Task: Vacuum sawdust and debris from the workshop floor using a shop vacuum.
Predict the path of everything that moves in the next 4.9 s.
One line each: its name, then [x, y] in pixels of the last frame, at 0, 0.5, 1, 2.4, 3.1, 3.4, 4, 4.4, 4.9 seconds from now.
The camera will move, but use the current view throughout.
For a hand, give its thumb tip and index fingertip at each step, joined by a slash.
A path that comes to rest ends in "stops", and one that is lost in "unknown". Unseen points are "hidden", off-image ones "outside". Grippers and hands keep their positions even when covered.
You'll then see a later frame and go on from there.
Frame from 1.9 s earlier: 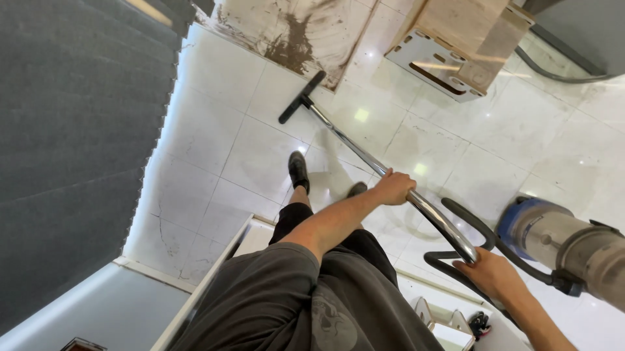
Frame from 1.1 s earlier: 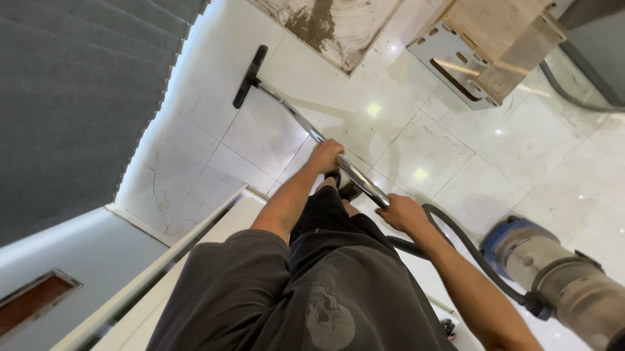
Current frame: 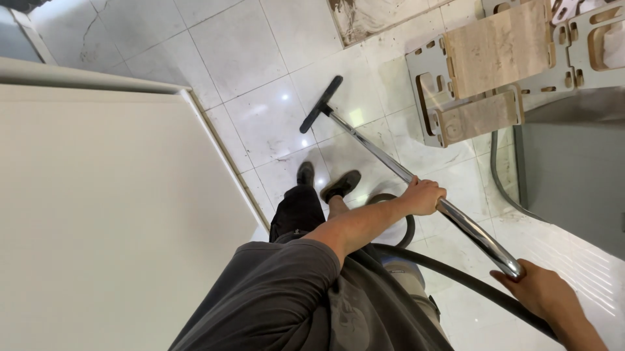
chrome vacuum wand with black floor nozzle and hose: [395, 168] [277, 114] [270, 148] [385, 162] [368, 178] [410, 232] [396, 136] [392, 221] [338, 123]
left hand: [431, 202]/[437, 202] [305, 138]/[310, 134] [295, 165]/[299, 162] [398, 186]/[406, 180] [378, 218]/[383, 212] [414, 274]/[413, 269] [378, 163]/[383, 162] [387, 254]/[390, 252] [346, 159]/[355, 144]
right hand: [489, 268]/[508, 281] [326, 195]/[342, 193] [317, 228]/[332, 224] [452, 256]/[461, 254] [401, 293]/[413, 303] outside [382, 235]/[387, 247] [401, 344]/outside [351, 216]/[360, 224]

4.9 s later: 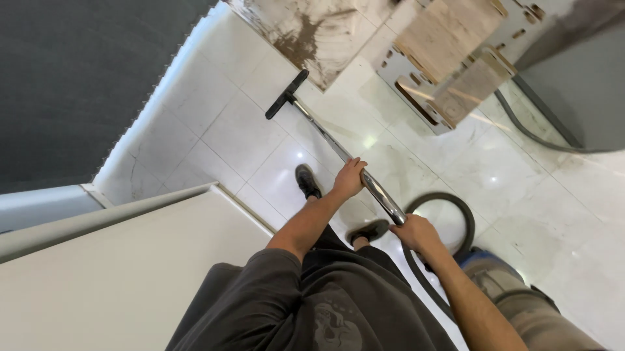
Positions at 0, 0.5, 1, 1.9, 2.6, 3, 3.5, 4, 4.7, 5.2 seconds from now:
chrome vacuum wand with black floor nozzle and hose: [342, 154] [251, 89] [211, 26] [174, 17] [190, 11] outside [212, 2] [190, 7] [161, 41] outside
left hand: [365, 182]/[367, 165] [290, 108]/[291, 100] [259, 63]/[257, 50] [224, 36]/[223, 33] [242, 35]/[241, 31] [241, 13]/[240, 9] [259, 40]/[260, 32] [230, 47]/[232, 38] [205, 65]/[205, 59] [235, 2]/outside
right hand: [389, 228]/[402, 233] [284, 137]/[303, 140] [248, 69]/[263, 73] [210, 30]/[226, 32] [222, 28]/[242, 31] outside/[235, 2] [235, 33]/[255, 38] [216, 53]/[224, 54] [186, 76]/[199, 77] [213, 0]/[228, 2]

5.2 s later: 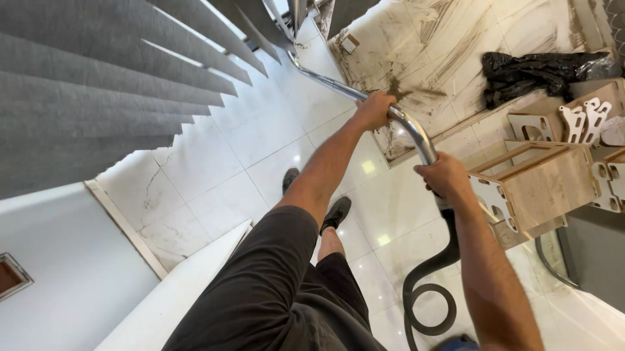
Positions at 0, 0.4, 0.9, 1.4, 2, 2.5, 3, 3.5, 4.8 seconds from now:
chrome vacuum wand with black floor nozzle and hose: [353, 94] [379, 67] [385, 166] [348, 130] [347, 194] [268, 162] [235, 185] [185, 215] [289, 240]
left hand: [390, 117]/[393, 110] [412, 94]/[419, 91] [412, 200]/[414, 199] [371, 160]/[373, 160] [385, 231]/[388, 233] [306, 191]/[306, 190] [272, 211]/[270, 209] [222, 231]/[224, 229] [338, 265]/[342, 264]
right hand: [416, 169]/[424, 169] [448, 147]/[454, 148] [443, 265]/[448, 267] [389, 214]/[398, 219] [408, 298]/[423, 305] [303, 251]/[318, 255] [262, 275]/[274, 279] [202, 300]/[214, 301] [357, 331]/[369, 337]

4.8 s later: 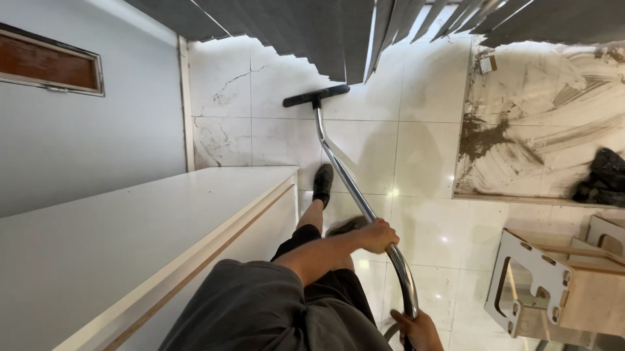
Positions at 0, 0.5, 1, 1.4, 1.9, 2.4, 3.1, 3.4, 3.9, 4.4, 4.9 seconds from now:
chrome vacuum wand with black floor nozzle and hose: [358, 197] [302, 120] [264, 110] [242, 103] [280, 136] [338, 200] [253, 76] [250, 50] [283, 22] [262, 2] [288, 3]
left hand: [387, 247]/[390, 248] [321, 156]/[322, 157] [281, 150]/[282, 152] [264, 143]/[265, 145] [307, 164]/[312, 163] [376, 229]/[380, 232] [300, 78]/[302, 68] [297, 42]/[297, 36] [306, 17]/[306, 37] outside outside/[327, 12]
right hand: [391, 312]/[401, 324] [309, 204]/[318, 218] [262, 192]/[269, 205] [251, 178]/[261, 193] [304, 212]/[316, 224] [395, 295]/[409, 303] [324, 99]/[344, 97] [328, 48]/[347, 41] outside outside outside

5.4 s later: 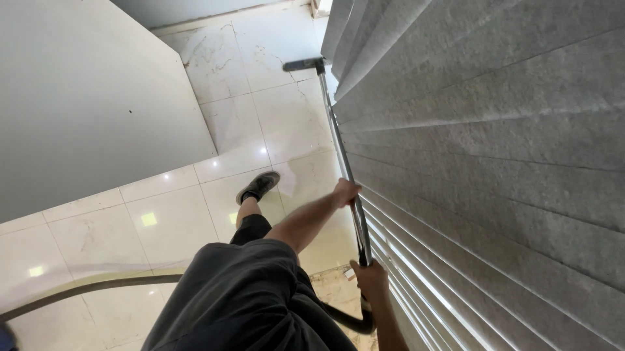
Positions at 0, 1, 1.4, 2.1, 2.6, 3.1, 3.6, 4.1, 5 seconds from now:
chrome vacuum wand with black floor nozzle and hose: [344, 166] [266, 130] [225, 118] [203, 142] [237, 210] [263, 284] [283, 216] [237, 326] [297, 325]
left hand: [358, 188]/[348, 183] [284, 179]/[290, 171] [239, 160]/[242, 158] [218, 174]/[219, 174] [252, 246]/[258, 247] [254, 333]/[253, 338] [273, 243]/[274, 245] [203, 350]/[203, 350] [265, 310]/[263, 313]
right hand: [351, 262]/[359, 267] [277, 235]/[288, 241] [213, 224]/[231, 231] [184, 247]/[208, 247] [233, 329]/[244, 341] outside [246, 319]/[248, 326] outside outside

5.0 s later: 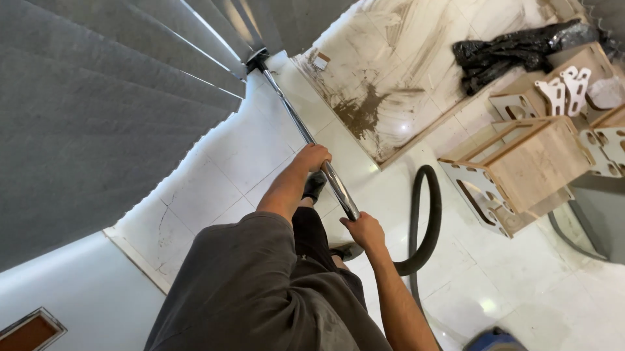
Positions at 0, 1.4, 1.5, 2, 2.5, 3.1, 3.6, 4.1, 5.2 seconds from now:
chrome vacuum wand with black floor nozzle and hose: [307, 136] [422, 196] [423, 167] [442, 19] [395, 77] [393, 97] outside outside [366, 127]
left hand: [323, 166]/[326, 167] [421, 225]/[419, 226] [421, 201]/[419, 201] [427, 64]/[434, 63] [389, 124]/[388, 123] [375, 149]/[376, 151] [381, 11]/[393, 5] [374, 30]/[391, 23] [349, 179]/[348, 181]
right hand: [341, 220]/[355, 223] [412, 276]/[417, 283] [409, 242]/[413, 248] [410, 76]/[413, 92] [374, 160]/[376, 164] [362, 168]/[360, 180] [428, 8]/[424, 18] [369, 35]/[366, 50] [330, 205]/[326, 217]

